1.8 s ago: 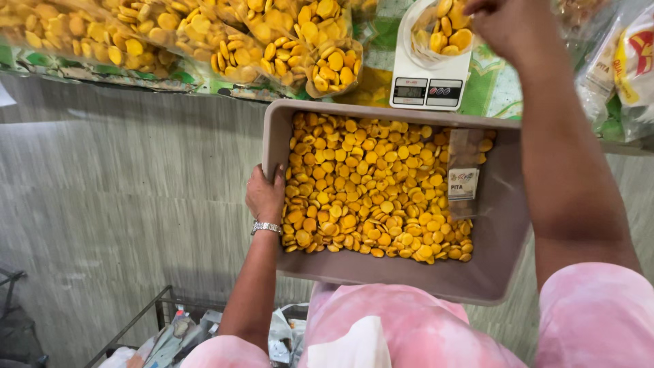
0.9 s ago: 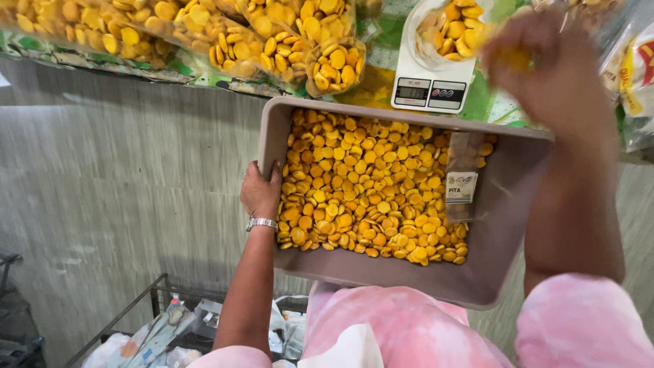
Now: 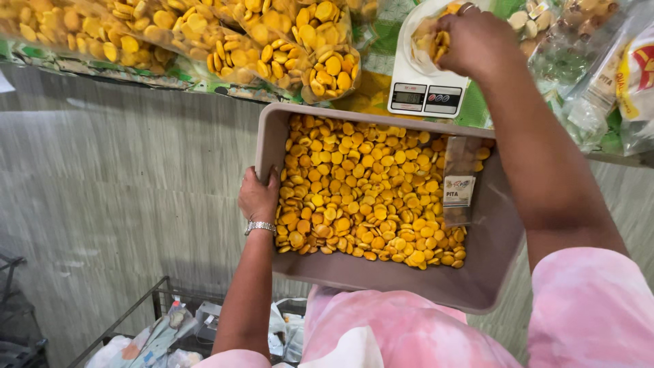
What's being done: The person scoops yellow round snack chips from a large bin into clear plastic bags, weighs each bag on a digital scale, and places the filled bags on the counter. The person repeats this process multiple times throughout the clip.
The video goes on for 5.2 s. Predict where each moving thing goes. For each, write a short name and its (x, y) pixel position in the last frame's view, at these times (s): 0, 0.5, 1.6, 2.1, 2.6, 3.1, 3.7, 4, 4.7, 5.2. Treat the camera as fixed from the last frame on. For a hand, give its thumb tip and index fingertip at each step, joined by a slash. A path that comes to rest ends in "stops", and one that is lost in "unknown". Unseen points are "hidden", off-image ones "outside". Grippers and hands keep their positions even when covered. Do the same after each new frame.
clear plastic bag with PITA label: (460, 181) (460, 181) (460, 181) (460, 181) (460, 181) (460, 181) (421, 182) (423, 184) (373, 198) (297, 239)
left hand: (273, 168)/(256, 170) (271, 168)/(252, 170) (279, 164)/(260, 167) (260, 173)/(240, 174) (226, 167)/(209, 169) (201, 172)/(186, 173) (197, 187)/(182, 184) (189, 185)/(175, 182) (220, 230)/(201, 205) (192, 212)/(210, 229)
right hand: (445, 66)/(443, 28) (459, 48)/(443, 25) (456, 157)/(441, 137) (448, 39)/(451, 26) unknown

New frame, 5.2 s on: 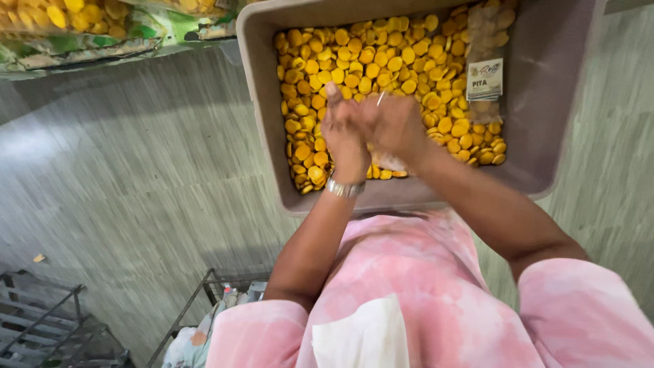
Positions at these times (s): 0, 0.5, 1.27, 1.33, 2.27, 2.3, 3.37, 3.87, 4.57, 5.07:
clear plastic bag with PITA label: (386, 158) (365, 165) (338, 174) (339, 177) (325, 158) (325, 157) (362, 156) (371, 165) (377, 168) (368, 166)
left hand: (336, 96)/(353, 115) (340, 87)/(351, 109) (367, 203)/(359, 207) (371, 213)/(360, 212) (347, 169)/(344, 177) (346, 167)/(344, 176) (329, 115)/(341, 129) (358, 153)/(368, 157) (368, 162)/(376, 158) (364, 163)/(364, 163)
right hand: (352, 102)/(372, 111) (347, 109)/(364, 112) (408, 94)/(408, 87) (402, 92)/(396, 80) unknown

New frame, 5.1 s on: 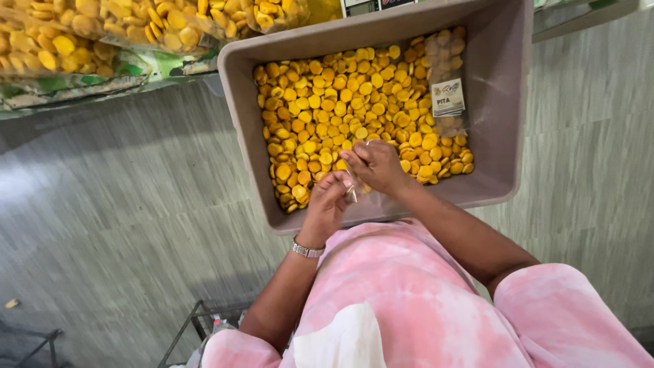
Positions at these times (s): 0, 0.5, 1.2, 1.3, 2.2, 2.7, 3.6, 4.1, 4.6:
clear plastic bag with PITA label: (354, 185) (341, 166) (341, 138) (352, 134) (368, 181) (368, 183) (321, 177) (131, 163) (126, 174)
left hand: (347, 181)/(348, 182) (341, 189)/(344, 183) (328, 174)/(330, 141) (347, 177)/(355, 149) (310, 138)/(324, 130) (318, 142)/(332, 140) (265, 182)/(276, 149) (77, 191)/(106, 166) (66, 197)/(104, 173)
right hand: (342, 154)/(358, 156) (354, 174)/(354, 166) (358, 160)/(348, 149) (347, 161)/(335, 151) (339, 175)/(333, 176) (337, 177)/(329, 152) (357, 181)/(339, 188) outside unknown

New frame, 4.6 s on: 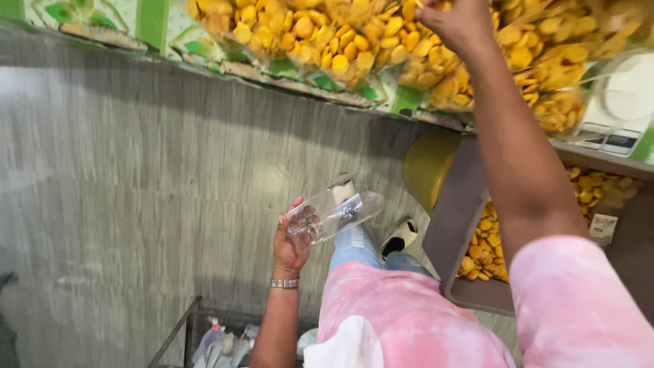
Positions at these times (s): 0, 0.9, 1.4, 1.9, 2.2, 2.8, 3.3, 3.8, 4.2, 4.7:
clear plastic bag with PITA label: (333, 214) (429, 245) (430, 248) (407, 220) (391, 216) (518, 238) (568, 246) (517, 201) (506, 200) (508, 201)
left hand: (280, 217)/(300, 199) (393, 239)/(406, 219) (392, 248)/(405, 226) (358, 221)/(374, 204) (339, 216)/(356, 200) (482, 243)/(465, 195) (538, 242)/(562, 233) (469, 224)/(490, 199) (465, 226)/(485, 203) (469, 228)/(488, 205)

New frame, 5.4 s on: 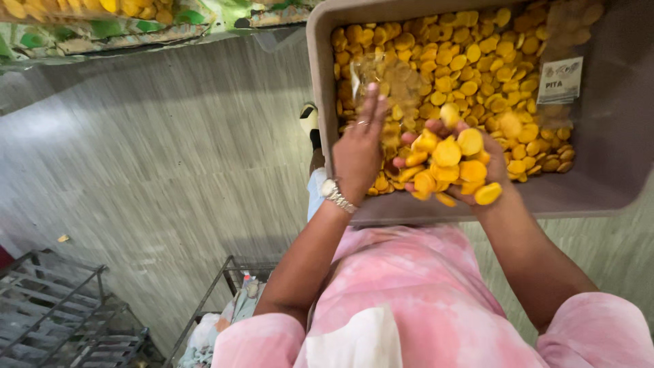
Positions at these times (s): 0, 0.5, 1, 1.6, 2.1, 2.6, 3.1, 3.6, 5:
clear plastic bag with PITA label: (386, 90) (385, 102) (369, 101) (372, 99) (370, 94) (369, 91) (370, 91) (370, 92) (367, 87)
left hand: (367, 138)/(383, 95) (358, 136)/(369, 86) (338, 122)/(341, 80) (341, 117)/(344, 81) (340, 111)/(343, 76) (340, 107)/(342, 73) (340, 111)/(342, 76) (341, 114)/(345, 79) (336, 115)/(342, 68)
right hand: (466, 121)/(428, 125) (441, 131)/(427, 127) (382, 159)/(383, 151) (469, 122)/(470, 114) (589, 124)/(572, 119) (507, 88)/(507, 65) (372, 136)/(380, 120) (376, 120)/(365, 135) (463, 64)/(465, 55)

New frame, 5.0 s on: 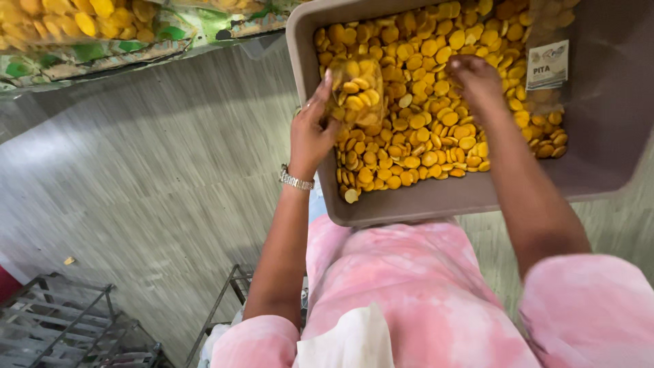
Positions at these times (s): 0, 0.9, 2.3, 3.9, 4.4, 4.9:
clear plastic bag with PITA label: (357, 92) (352, 92) (378, 114) outside outside outside
left hand: (329, 121)/(331, 76) (320, 120)/(314, 82) (361, 136)/(362, 90) outside (321, 62)/(285, 63) (312, 73)/(296, 77)
right hand: (450, 61)/(451, 51) (361, 127)/(356, 139) (403, 124)/(397, 106) outside (488, 70)/(485, 68) (464, 47)/(458, 47)

